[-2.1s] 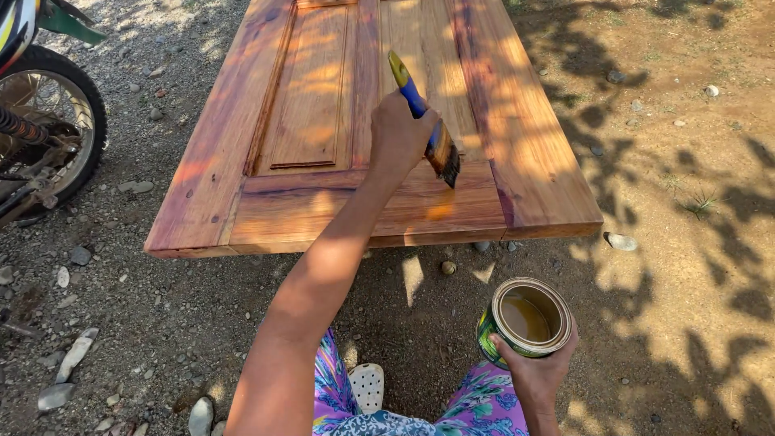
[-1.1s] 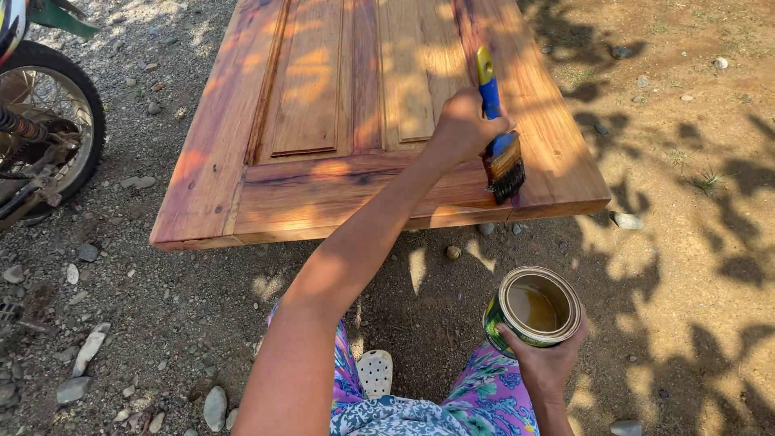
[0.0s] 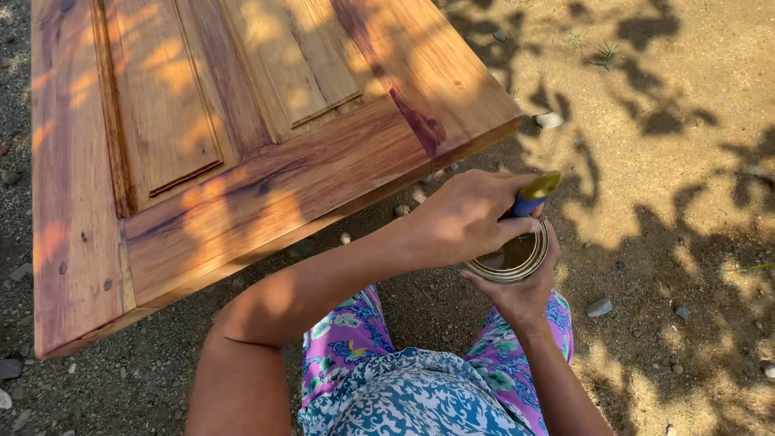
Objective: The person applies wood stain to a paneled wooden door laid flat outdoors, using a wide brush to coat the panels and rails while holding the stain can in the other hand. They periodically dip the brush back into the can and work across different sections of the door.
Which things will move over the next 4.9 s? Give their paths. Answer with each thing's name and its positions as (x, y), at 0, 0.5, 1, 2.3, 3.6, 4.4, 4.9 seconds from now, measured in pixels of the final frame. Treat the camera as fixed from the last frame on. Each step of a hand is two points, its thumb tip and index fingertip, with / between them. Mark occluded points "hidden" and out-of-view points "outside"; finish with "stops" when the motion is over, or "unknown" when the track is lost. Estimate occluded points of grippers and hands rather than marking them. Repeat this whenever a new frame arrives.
blue and yellow paintbrush: (521, 208) (506, 222) (457, 165) (506, 37) (432, 51) (406, 52) (394, 43)
green and yellow stain can: (506, 251) (508, 249) (498, 235) (519, 226) (537, 238) (542, 234) (544, 234)
left hand: (539, 231)/(530, 216) (517, 237)/(517, 211) (473, 157)/(467, 158) (522, 47)/(513, 37) (442, 42)/(434, 41) (412, 42)/(406, 42) (403, 35)/(393, 35)
right hand: (465, 274)/(543, 220) (465, 278)/(545, 221) (459, 269)/(536, 213) (481, 247)/(562, 218) (496, 256)/(586, 229) (500, 255)/(589, 228) (501, 256)/(593, 229)

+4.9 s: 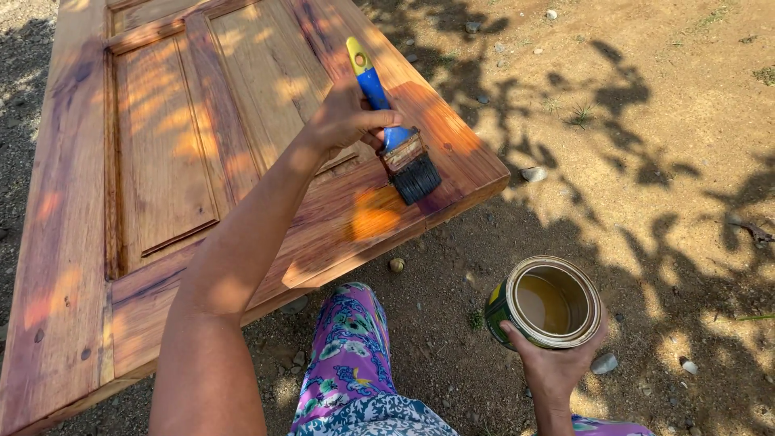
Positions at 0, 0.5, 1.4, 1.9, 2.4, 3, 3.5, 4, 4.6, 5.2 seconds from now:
blue and yellow paintbrush: (390, 122) (389, 75) (369, 19) (463, 74) (405, 86) (403, 96) (344, 38) (379, 85) (332, 123) (337, 104)
green and yellow stain can: (545, 305) (541, 308) (529, 319) (516, 302) (518, 307) (509, 303) (510, 303) (508, 301) (506, 297) (508, 304)
left hand: (398, 116)/(389, 114) (406, 66)/(401, 70) (379, 8)/(372, 11) (477, 65)/(469, 67) (414, 80)/(410, 76) (419, 102)/(413, 102) (354, 34)/(344, 35) (397, 89)/(390, 85) (332, 109)/(331, 109) (337, 92)/(338, 89)
right hand: (503, 327)/(595, 301) (499, 330)/(586, 300) (491, 340)/(560, 292) (508, 321)/(557, 290) (484, 328)/(557, 285) (474, 322)/(541, 279) (477, 324)/(547, 282) (502, 317)/(534, 283) (475, 323)/(546, 285) (478, 326)/(544, 287)

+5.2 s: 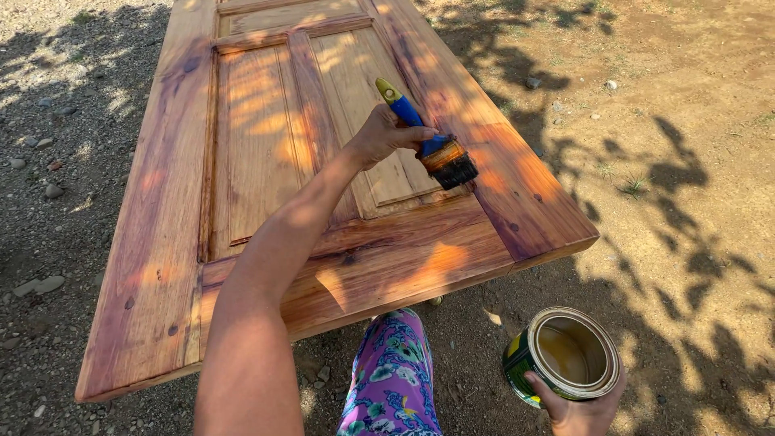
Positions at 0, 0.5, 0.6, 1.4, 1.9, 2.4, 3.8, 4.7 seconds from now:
blue and yellow paintbrush: (424, 134) (422, 131) (428, 145) (407, 125) (414, 156) (427, 163) (404, 115) (416, 147)
green and yellow stain can: (563, 356) (565, 354) (579, 345) (571, 179) (558, 158) (559, 148) stops
left hand: (427, 124)/(426, 120) (428, 125)/(427, 125) (427, 136)/(429, 135) (420, 122)/(417, 127) (420, 148)/(406, 156) (431, 151)/(421, 157) (408, 102)/(402, 112) (421, 134)/(413, 143)
right hand: (529, 373)/(604, 345) (532, 373)/(602, 338) (547, 363)/(622, 333) (555, 188)/(604, 151) (540, 160)/(593, 134) (529, 157)/(589, 128) (526, 167)/(591, 131) (527, 166)/(595, 132)

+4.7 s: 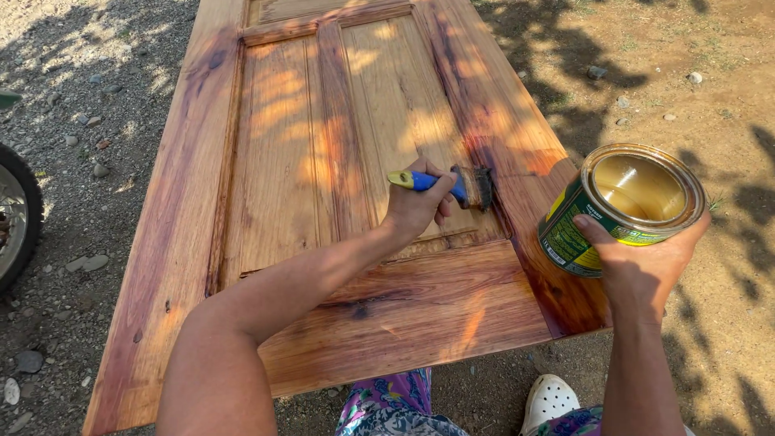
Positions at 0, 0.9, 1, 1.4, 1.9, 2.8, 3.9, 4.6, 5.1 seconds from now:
blue and yellow paintbrush: (443, 185) (451, 168) (448, 167) (499, 162) (476, 168) (453, 206) (478, 162) (464, 177) (467, 150)
left hand: (450, 171)/(440, 181) (458, 161)/(448, 159) (460, 162)/(454, 149) (510, 176)/(507, 166) (487, 172)/(484, 167) (457, 212)/(459, 205) (492, 174)/(482, 160) (475, 180)/(472, 173) (478, 163)/(471, 157)
right hand: (576, 224)/(671, 193) (580, 221)/(666, 188) (580, 222)/(666, 187) (573, 220)/(664, 187) (578, 225)/(668, 189) (574, 222)/(654, 190) (574, 224)/(662, 190) (573, 223)/(668, 183) (574, 226)/(663, 187)

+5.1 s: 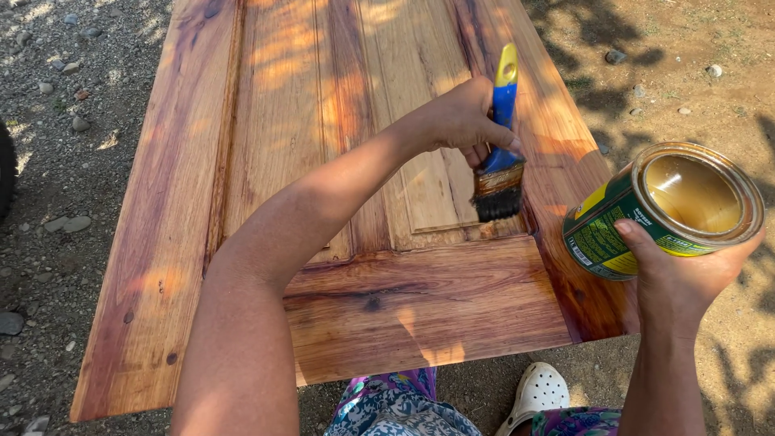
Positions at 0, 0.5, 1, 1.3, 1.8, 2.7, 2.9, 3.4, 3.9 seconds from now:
blue and yellow paintbrush: (501, 136) (459, 103) (723, 104) (682, 171) (672, 210) (654, 159) (636, 147) (608, 137) (605, 126)
green and yellow stain can: (661, 212) (673, 211) (629, 223) (610, 234) (624, 240) (619, 229) (616, 229) (621, 227) (627, 217)
left hand: (513, 152)/(504, 144) (478, 108)/(472, 105) (749, 127)/(694, 96) (686, 189)/(692, 155) (678, 235)/(685, 208) (684, 192)/(665, 175) (678, 170)/(650, 163) (630, 121)/(614, 118) (625, 106)/(608, 101)
right hand: (617, 230)/(728, 196) (629, 223)/(737, 196) (554, 250)/(695, 199) (538, 258)/(686, 205) (543, 263)/(694, 219) (546, 255)/(697, 216) (543, 254)/(701, 213) (545, 254)/(693, 201) (552, 248)/(701, 201)

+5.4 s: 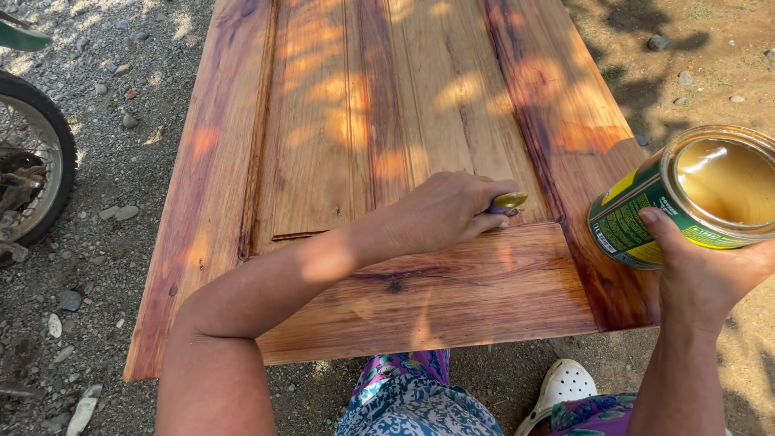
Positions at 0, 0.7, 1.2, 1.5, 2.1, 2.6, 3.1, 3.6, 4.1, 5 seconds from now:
blue and yellow paintbrush: (501, 206) (562, 171) (471, 164) (458, 167) (489, 116) (482, 151) (504, 168) (493, 149) (472, 161) (494, 164)
left hand: (509, 222)/(506, 202) (575, 185)/(579, 163) (476, 192)/(466, 179) (463, 189)/(458, 174) (484, 131)/(480, 108) (499, 144)/(485, 142) (495, 183)/(495, 167) (497, 149)/(492, 144) (490, 156)/(473, 154) (494, 174)/(491, 153)
right hand: (643, 217)/(735, 189) (638, 206)/(741, 174) (633, 207)/(727, 174) (641, 199)/(700, 172) (636, 203)/(725, 170) (637, 207)/(739, 176) (636, 207)/(734, 177) (636, 205)/(739, 171) (638, 202)/(723, 165) (640, 200)/(708, 170)

